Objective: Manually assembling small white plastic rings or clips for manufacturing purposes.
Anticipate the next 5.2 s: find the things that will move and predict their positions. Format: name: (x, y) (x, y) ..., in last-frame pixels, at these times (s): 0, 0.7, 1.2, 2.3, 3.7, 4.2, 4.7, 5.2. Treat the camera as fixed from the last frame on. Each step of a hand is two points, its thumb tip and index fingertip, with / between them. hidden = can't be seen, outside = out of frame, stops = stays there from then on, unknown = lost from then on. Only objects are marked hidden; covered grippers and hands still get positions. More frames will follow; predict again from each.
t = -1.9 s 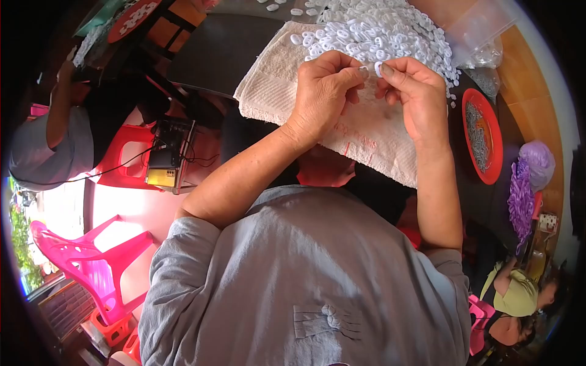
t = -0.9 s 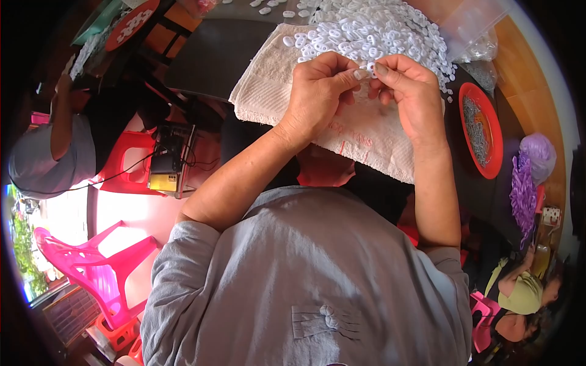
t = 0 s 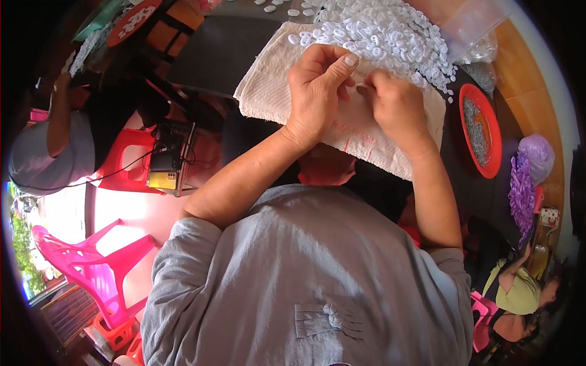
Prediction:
small white plastic clip: (353, 57) (356, 56) (382, 88) hidden hidden hidden hidden hidden
left hand: (351, 58)/(349, 59) (353, 59)/(352, 61) (379, 97)/(384, 80) outside (380, 99)/(377, 92) (316, 66)/(315, 64) (346, 74)/(345, 67) (364, 56)/(363, 61)
right hand: (367, 83)/(370, 81) (372, 93)/(362, 85) (389, 84)/(391, 100) (386, 110)/(393, 108) (395, 99)/(394, 100) (401, 94)/(401, 93) (381, 65)/(380, 67) (390, 60)/(387, 60)

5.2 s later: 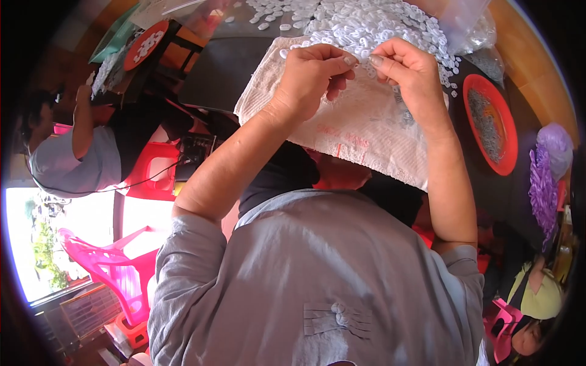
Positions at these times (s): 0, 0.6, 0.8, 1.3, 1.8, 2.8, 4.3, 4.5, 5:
small translucent plastic clip shell: (357, 60) (354, 63) (353, 63) (345, 68) (345, 68) (351, 71) stops
left hand: (350, 60)/(351, 65) (349, 64)/(351, 64) (348, 66)/(350, 65) (342, 70)/(344, 67) (342, 71)/(345, 67) (347, 76)/(344, 71) (345, 72)/(345, 76) (346, 73)/(345, 76) (348, 75)/(346, 78)
right hand: (375, 60)/(373, 60) (362, 62)/(361, 66) (363, 62)/(360, 66) (362, 67)/(361, 66) (361, 71)/(359, 69) (359, 72)/(356, 74) (361, 68)/(362, 68) (360, 70)/(361, 71) (360, 73)/(359, 74)

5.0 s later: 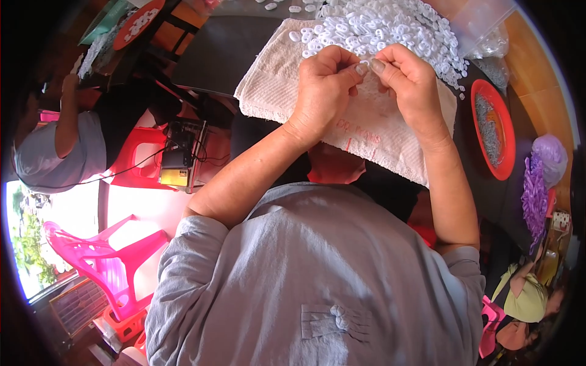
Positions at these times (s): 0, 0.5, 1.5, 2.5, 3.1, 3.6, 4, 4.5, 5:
right hand: (377, 66)/(376, 67) (371, 63)/(370, 69) (378, 64)/(378, 66) (375, 70)/(373, 75) (376, 62)/(377, 71) (368, 61)/(367, 71) (434, 62)/(440, 64) (396, 61)/(402, 56) (398, 60)/(400, 55)

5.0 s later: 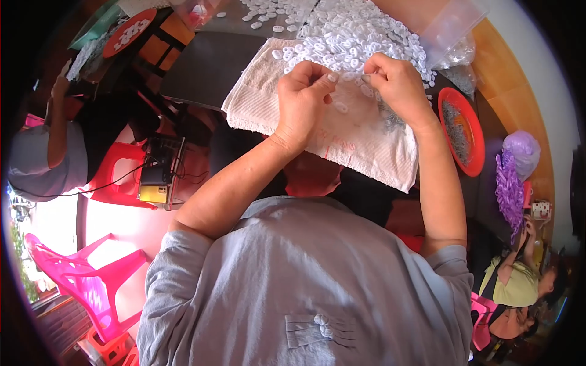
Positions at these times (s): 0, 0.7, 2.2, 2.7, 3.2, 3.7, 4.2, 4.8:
white oval plastic insert: (342, 107) hidden (351, 78) (347, 78) (347, 78) hidden hidden hidden
left hand: (334, 76)/(332, 79) (329, 76)/(329, 78) (343, 83)/(339, 84) (342, 83)/(340, 85) (345, 85)/(339, 85) (337, 77)/(332, 73) (329, 76)/(326, 71) (329, 77)/(329, 74)
right hand: (369, 75)/(371, 70) (340, 110)/(342, 105) (356, 80)/(350, 77) (352, 80)/(348, 78) (354, 77)/(350, 79) (353, 77)/(352, 82) (345, 99)/(346, 95) (350, 109)/(334, 98)

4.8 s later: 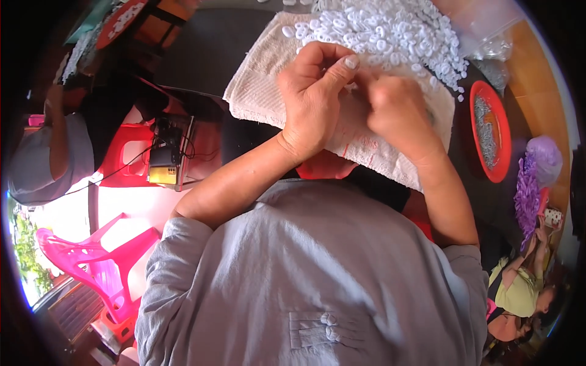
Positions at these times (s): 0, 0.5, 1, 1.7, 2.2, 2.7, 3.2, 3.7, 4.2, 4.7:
small translucent plastic clip shell: (354, 59) (383, 73) (382, 80) hidden hidden hidden hidden hidden hidden hidden
left hand: (352, 61)/(352, 57) (378, 82)/(380, 65) (378, 91)/(377, 76) unknown
right hand: (374, 97)/(356, 82) (389, 71)/(391, 81) (393, 78)/(392, 93) (436, 58)/(424, 67) (448, 57)/(434, 65) (399, 88)/(402, 90) (410, 75)/(412, 79) (408, 80)/(404, 65) (416, 69)/(417, 67) (412, 70)/(408, 66)

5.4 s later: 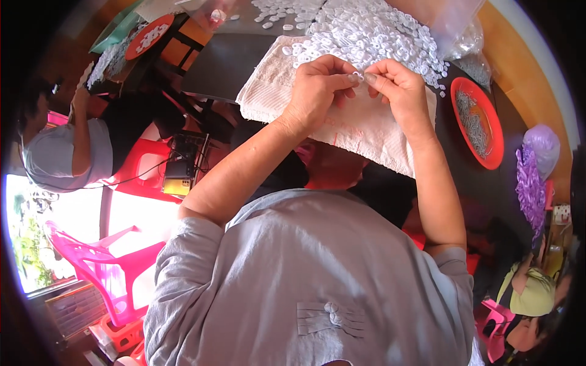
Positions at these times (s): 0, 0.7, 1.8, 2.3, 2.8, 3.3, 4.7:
right hand: (369, 76)/(366, 76) (362, 71)/(359, 73) (362, 70)/(360, 71) (364, 71)/(363, 71) (363, 73)/(364, 75) (358, 72)/(356, 78) (410, 63)/(411, 64)

